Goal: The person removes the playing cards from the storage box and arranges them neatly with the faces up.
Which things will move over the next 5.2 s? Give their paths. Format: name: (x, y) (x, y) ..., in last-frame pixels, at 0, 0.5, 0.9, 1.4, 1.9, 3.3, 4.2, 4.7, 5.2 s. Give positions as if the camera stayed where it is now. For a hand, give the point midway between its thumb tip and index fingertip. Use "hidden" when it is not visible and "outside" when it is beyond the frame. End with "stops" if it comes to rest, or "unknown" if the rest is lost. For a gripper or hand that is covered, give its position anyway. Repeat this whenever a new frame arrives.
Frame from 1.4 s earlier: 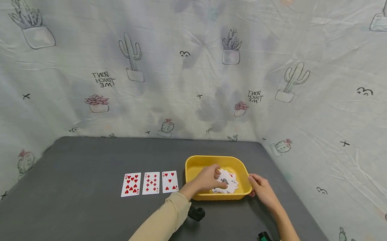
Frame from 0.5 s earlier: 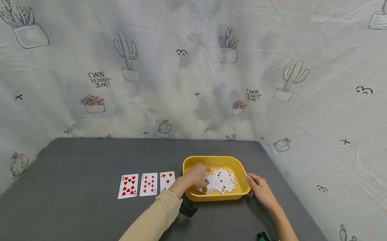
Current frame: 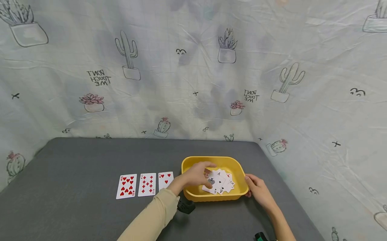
ace of spades card: (211, 181) (214, 177) (217, 176) (219, 176) (221, 171) (158, 165) (107, 182) stops
left hand: (213, 178) (211, 176) (214, 176) (216, 176) (219, 171) (152, 167) (99, 185) stops
right hand: (241, 178) (242, 172) (244, 172) (243, 173) (244, 173) (242, 171) (244, 172) stops

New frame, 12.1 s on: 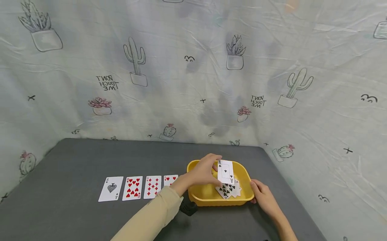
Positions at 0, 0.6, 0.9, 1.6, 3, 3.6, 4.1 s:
ace of clubs card: (226, 171) (148, 172) (107, 178) (85, 189) (89, 190) (89, 189) (100, 199)
left hand: (221, 172) (141, 174) (99, 180) (76, 189) (76, 183) (75, 179) (142, 166)

